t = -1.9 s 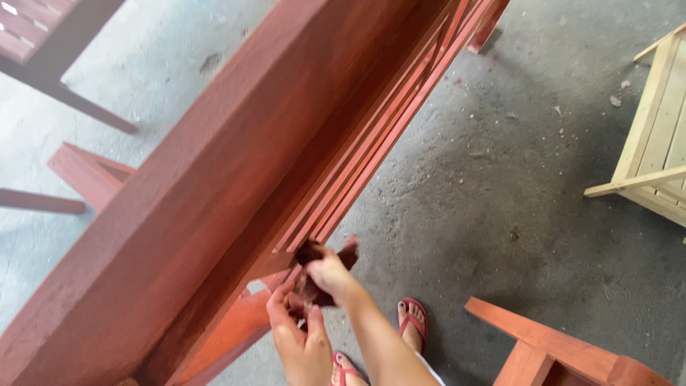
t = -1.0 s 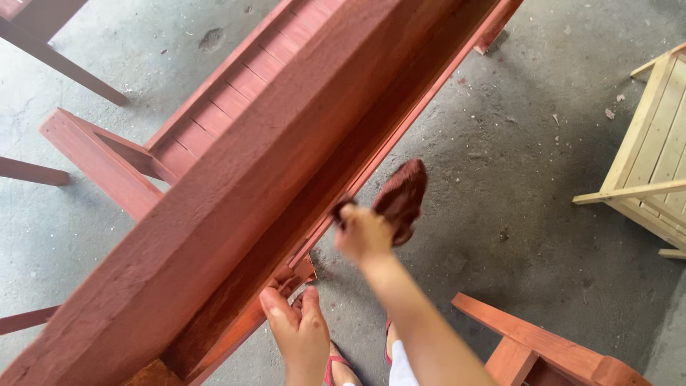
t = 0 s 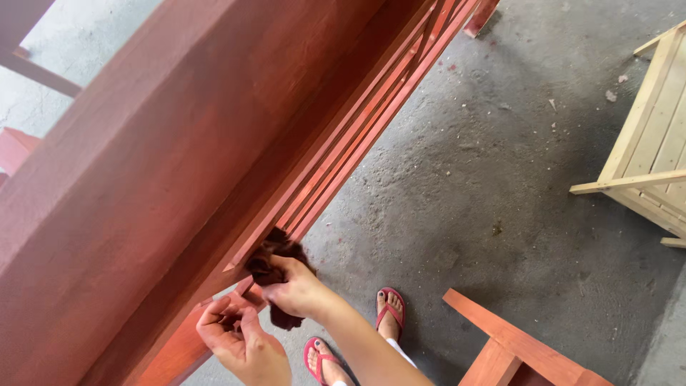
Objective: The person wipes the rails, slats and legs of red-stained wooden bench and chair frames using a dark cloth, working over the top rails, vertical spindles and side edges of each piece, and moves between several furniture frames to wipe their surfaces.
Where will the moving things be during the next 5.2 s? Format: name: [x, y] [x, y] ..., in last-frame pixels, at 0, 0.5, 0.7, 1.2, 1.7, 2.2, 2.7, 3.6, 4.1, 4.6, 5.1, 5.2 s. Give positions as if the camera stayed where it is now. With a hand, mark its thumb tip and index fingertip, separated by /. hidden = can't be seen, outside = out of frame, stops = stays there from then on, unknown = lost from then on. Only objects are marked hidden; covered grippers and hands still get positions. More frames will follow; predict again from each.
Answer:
dark reddish-brown cloth: [277, 268] [286, 270] [307, 248] [406, 172] [423, 149] [480, 95] [431, 146] [438, 67] [361, 200] [367, 156] [397, 107] [347, 183]
left hand: [247, 306]/[229, 301] [260, 301]/[244, 295] [281, 296]/[278, 292] [332, 254]/[320, 227] [346, 245]/[324, 209] [374, 239]/[359, 202] [363, 243]/[347, 209] [373, 256]/[370, 228] [320, 282]/[323, 259] [315, 291]/[318, 265] [300, 294]/[296, 274] [290, 301]/[283, 279]
right hand: [264, 289]/[254, 274] [259, 283]/[262, 270] [276, 284]/[277, 268] [395, 129]/[400, 128] [430, 101]/[426, 94] [433, 87]/[444, 83] [399, 97]/[400, 86] [432, 69]/[427, 45] [358, 186]/[357, 175] [362, 162]/[365, 146] [392, 118]/[392, 111] [362, 165]/[362, 163]

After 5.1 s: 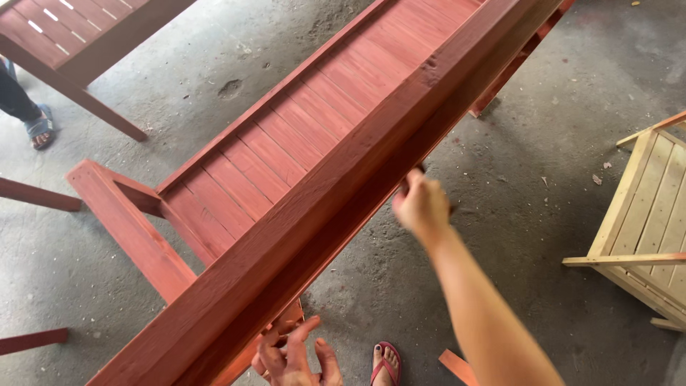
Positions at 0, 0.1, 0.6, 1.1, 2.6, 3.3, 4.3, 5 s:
dark reddish-brown cloth: [409, 182] [362, 242] [301, 309] [287, 336] [313, 290] [364, 258] [441, 156] [450, 193]
left hand: [314, 344]/[313, 323] [305, 350]/[301, 327] [274, 355]/[240, 340] [246, 368]/[203, 353] [282, 353]/[262, 341] [292, 345]/[285, 337] [390, 299]/[390, 286] [433, 174]/[429, 175]
right hand: [405, 191]/[406, 185] [376, 229]/[377, 226] [292, 328]/[292, 319] [287, 353]/[275, 339] [304, 297]/[309, 280] [320, 289]/[318, 281] [448, 159]/[442, 144] [470, 179]/[447, 181]

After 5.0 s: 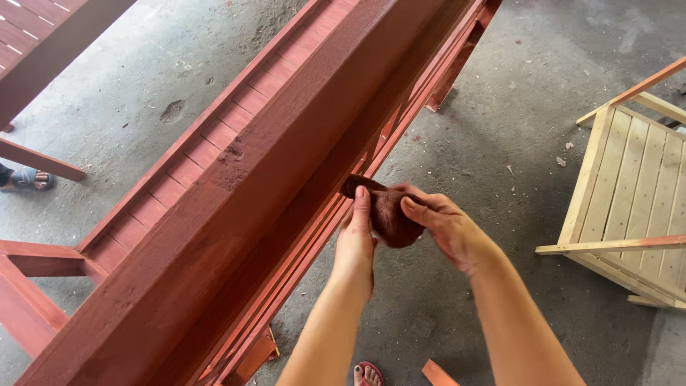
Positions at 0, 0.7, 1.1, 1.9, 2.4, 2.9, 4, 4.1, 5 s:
dark reddish-brown cloth: [390, 212] [400, 195] [423, 157] [370, 211] [356, 276] [345, 204] [347, 280] [359, 246] [338, 225]
left hand: [368, 194]/[369, 193] [385, 219]/[376, 218] [359, 269]/[358, 267] [342, 289]/[342, 285] [322, 287]/[319, 280] [268, 317]/[256, 309] [261, 304]/[254, 293] [254, 320]/[248, 310] outside
right hand: [405, 197]/[386, 199] [384, 190]/[387, 171] [383, 156]/[383, 145] [365, 167]/[364, 168] [356, 216]/[353, 183] [314, 220]/[318, 188] [327, 189]/[319, 179] [357, 157]/[350, 143] [303, 223]/[302, 208]

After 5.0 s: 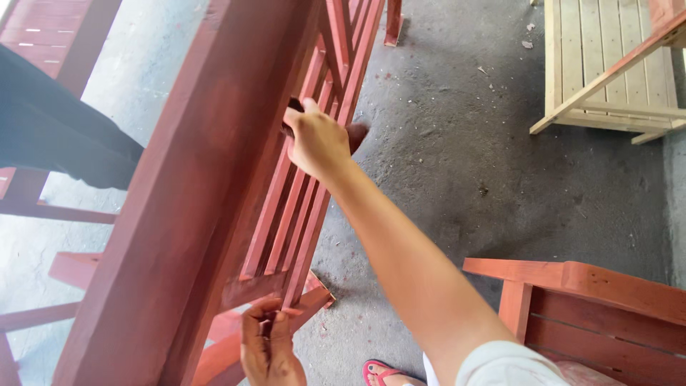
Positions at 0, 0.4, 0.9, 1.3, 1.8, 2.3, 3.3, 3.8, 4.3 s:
dark reddish-brown cloth: [322, 129] [281, 256] [304, 283] [315, 272] [259, 262] [307, 107] [231, 317] [257, 235] [334, 48]
left hand: [280, 312]/[277, 303] [271, 354]/[270, 340] [294, 341]/[277, 320] [322, 311]/[309, 280] [265, 330]/[242, 307] [276, 322]/[260, 300] [252, 343]/[246, 338] [246, 300]/[240, 296] [328, 202]/[324, 190]
right hand: [293, 136]/[288, 124] [259, 258]/[240, 243] [267, 289]/[240, 260] [331, 258]/[326, 228] [244, 286]/[273, 242] [293, 97]/[317, 75] [247, 317]/[258, 287] [257, 215]/[287, 206] [327, 36]/[352, 45]

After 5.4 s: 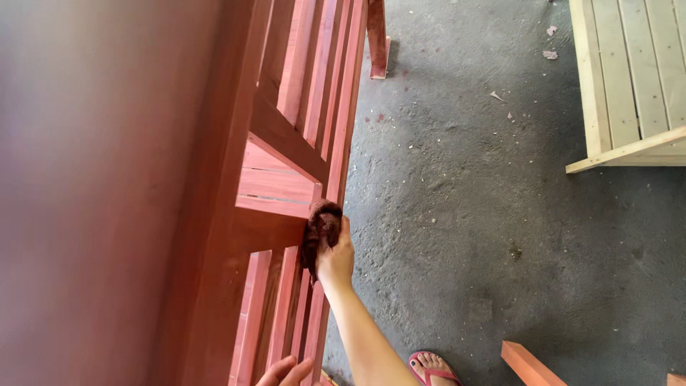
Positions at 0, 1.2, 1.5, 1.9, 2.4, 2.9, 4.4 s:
dark reddish-brown cloth: [322, 231] [280, 328] outside outside [300, 371] [339, 190] outside
left hand: [313, 372]/[306, 355] outside outside outside outside outside outside
right hand: [322, 227]/[339, 205] [266, 367]/[283, 322] outside outside [287, 358]/[294, 349] [329, 180]/[336, 179] outside

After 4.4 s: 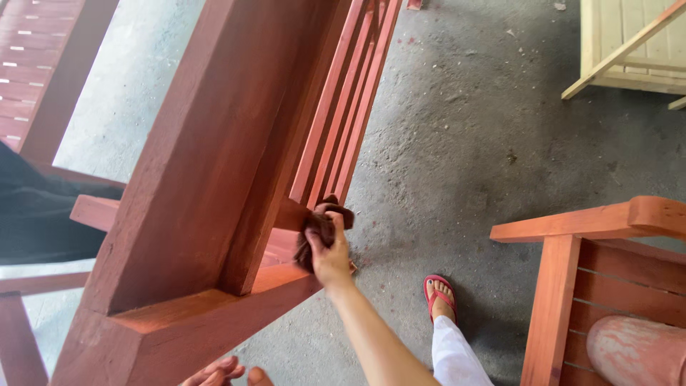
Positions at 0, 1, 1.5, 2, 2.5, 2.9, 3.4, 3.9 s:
dark reddish-brown cloth: [320, 227] [326, 233] [303, 268] [314, 258] [281, 263] [341, 269] [313, 261] [324, 263]
left hand: [252, 361]/[237, 345] [280, 369]/[249, 352] [287, 371]/[249, 354] [277, 363]/[248, 353] [264, 362]/[235, 361] [333, 348]/[318, 344] [334, 344]/[323, 339] [344, 321]/[341, 307]
right hand: [304, 226]/[313, 217] [326, 215]/[335, 210] [308, 283]/[303, 252] [300, 271]/[299, 258] [264, 265]/[260, 255] [341, 269]/[342, 261] [307, 266]/[303, 259] [325, 276]/[321, 268]

